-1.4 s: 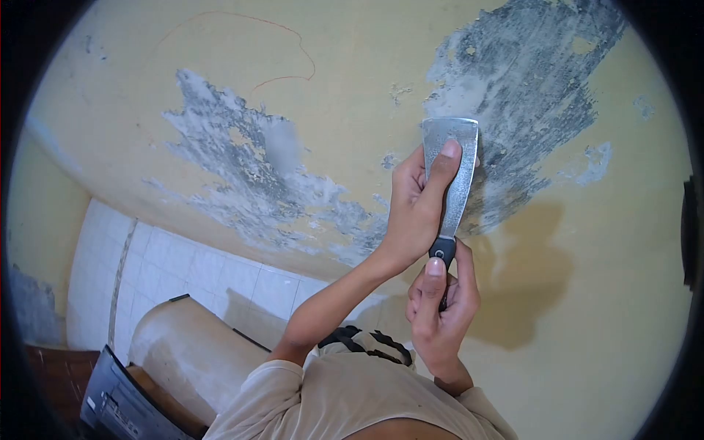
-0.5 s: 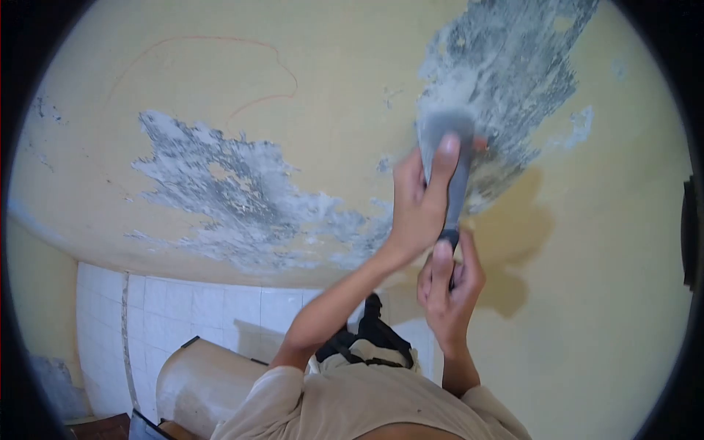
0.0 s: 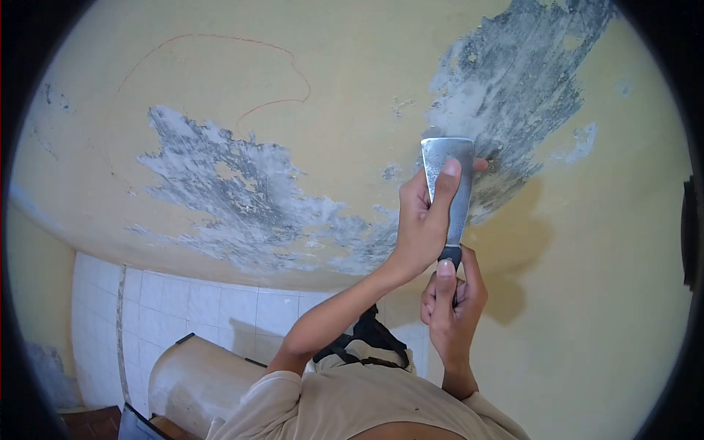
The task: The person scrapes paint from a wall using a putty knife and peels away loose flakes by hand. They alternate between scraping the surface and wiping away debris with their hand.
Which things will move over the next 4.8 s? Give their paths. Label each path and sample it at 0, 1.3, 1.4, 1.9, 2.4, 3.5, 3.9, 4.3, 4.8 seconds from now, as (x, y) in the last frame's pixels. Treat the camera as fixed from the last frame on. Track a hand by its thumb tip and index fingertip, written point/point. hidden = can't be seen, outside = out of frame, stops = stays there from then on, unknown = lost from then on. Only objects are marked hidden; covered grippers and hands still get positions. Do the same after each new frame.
metal putty knife with black handle: (454, 219) (464, 208) (474, 194) (468, 202) (476, 172) (492, 268) (464, 214) (461, 203) (459, 203)
left hand: (457, 146)/(480, 158) (465, 146)/(485, 153) (470, 128)/(492, 138) (461, 126)/(488, 134) (472, 93)/(494, 109) (458, 216)/(454, 209) (465, 138)/(481, 149) (462, 116)/(492, 145) (459, 116)/(484, 134)
right hand: (442, 261)/(438, 243) (449, 254)/(447, 238) (459, 243)/(455, 227) (459, 254)/(454, 237) (467, 241)/(457, 222) (493, 307)/(480, 296) (458, 260)/(442, 251) (441, 255)/(431, 239) (445, 250)/(432, 232)

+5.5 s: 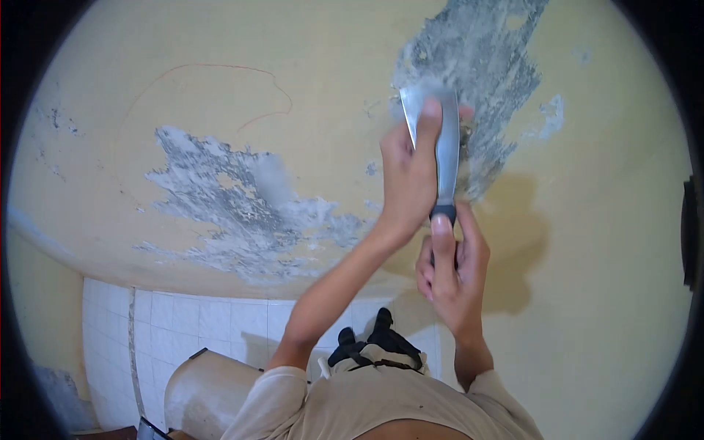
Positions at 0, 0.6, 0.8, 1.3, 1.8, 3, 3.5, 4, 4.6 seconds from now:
metal putty knife with black handle: (447, 176) (441, 182) (442, 189) (437, 185) (434, 191) (449, 265) (439, 180) (433, 167) (445, 150)
left hand: (432, 96)/(466, 118) (427, 105)/(458, 119) (428, 116)/(459, 129) (423, 111)/(453, 121) (422, 118)/(449, 124) (426, 234)/(427, 226) (427, 99)/(454, 135) (422, 81)/(454, 124) (429, 62)/(466, 118)
right hand: (439, 219)/(428, 209) (434, 220)/(423, 213) (435, 230)/(425, 224) (432, 225)/(419, 220) (424, 230)/(417, 228) (444, 291)/(432, 287) (433, 223)/(416, 230) (423, 209)/(408, 221) (431, 197)/(418, 216)

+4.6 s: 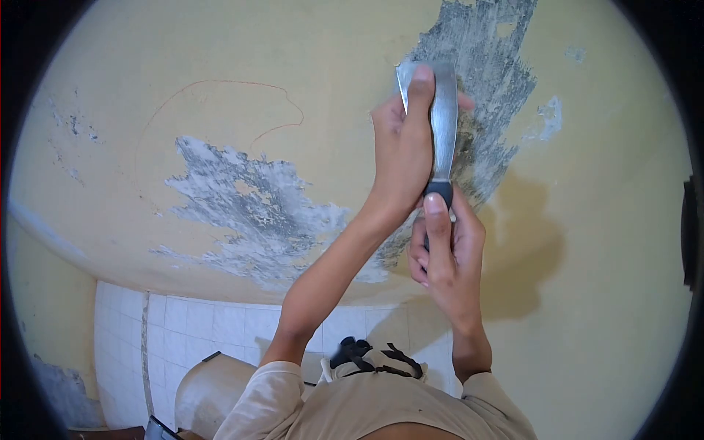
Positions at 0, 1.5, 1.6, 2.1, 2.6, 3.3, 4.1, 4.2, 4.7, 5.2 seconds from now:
metal putty knife with black handle: (443, 155) (432, 174) (429, 179) (423, 189) (442, 136) (427, 169) (447, 161) (459, 128) (465, 127) (471, 120)
left hand: (425, 74)/(463, 124) (433, 78)/(467, 117) (428, 81)/(466, 120) (422, 89)/(456, 124) (440, 40)/(476, 86) (433, 63)/(464, 103) (444, 48)/(474, 86) (453, 29)/(488, 75) (458, 19)/(486, 53) (458, 26)/(491, 61)
right hand: (430, 198)/(420, 217) (423, 198)/(400, 215) (423, 207)/(399, 223) (420, 215)/(394, 229) (441, 175)/(404, 190) (438, 190)/(398, 209) (447, 184)/(420, 209) (467, 153)/(429, 177) (466, 152)/(435, 182) (472, 152)/(441, 182)

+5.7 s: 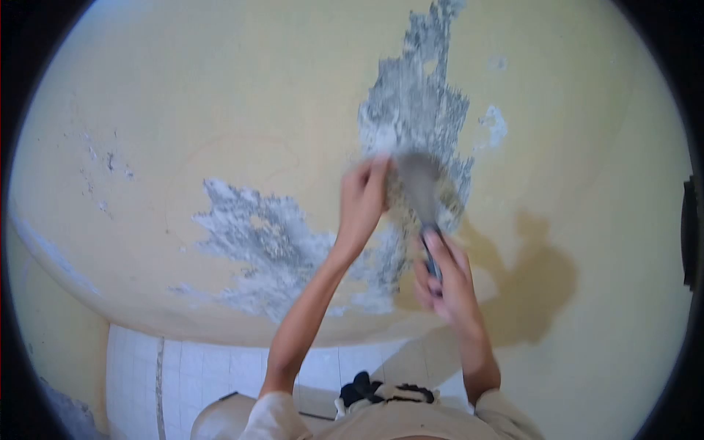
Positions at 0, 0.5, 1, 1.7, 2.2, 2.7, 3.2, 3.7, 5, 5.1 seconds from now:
metal putty knife with black handle: (427, 218) (482, 307) (490, 322) (437, 313) (389, 282) (392, 278) (398, 275) (399, 264) (395, 278) (396, 276)
left hand: (380, 156)/(397, 172) (456, 229)/(469, 195) (430, 158)/(438, 127) (393, 236)/(396, 211) (386, 255)/(399, 271) (379, 244)/(400, 261) (386, 244)/(405, 260) (386, 236)/(409, 254) (387, 243)/(405, 264) (387, 242)/(404, 263)
right hand: (435, 232)/(421, 245) (476, 321)/(469, 328) (485, 332)/(476, 339) (433, 329)/(428, 332) (385, 292)/(377, 303) (391, 292)/(384, 306) (397, 290)/(391, 302) (398, 281)/(392, 293) (393, 293)/(385, 306) (392, 293)/(385, 307)

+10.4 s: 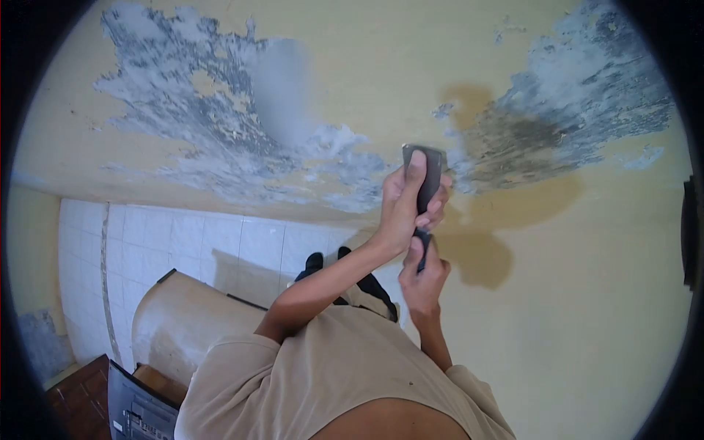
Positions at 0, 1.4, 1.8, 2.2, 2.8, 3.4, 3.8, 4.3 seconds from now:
metal putty knife with black handle: (425, 207) (429, 206) (422, 206) (432, 215) (410, 210) (449, 240) (443, 241) (484, 241)
left hand: (412, 152)/(442, 184) (411, 149)/(446, 181) (405, 154)/(436, 184) (416, 156)/(447, 187) (396, 162)/(406, 172) (378, 157)/(355, 151) (384, 148)/(375, 146) (333, 164)/(331, 171)
right hand: (412, 240)/(413, 238) (421, 234)/(427, 237) (415, 242)/(419, 243) (424, 243)/(423, 237) (404, 240)/(402, 238) (440, 265)/(424, 279) (430, 265)/(424, 268) (476, 264)/(467, 269)

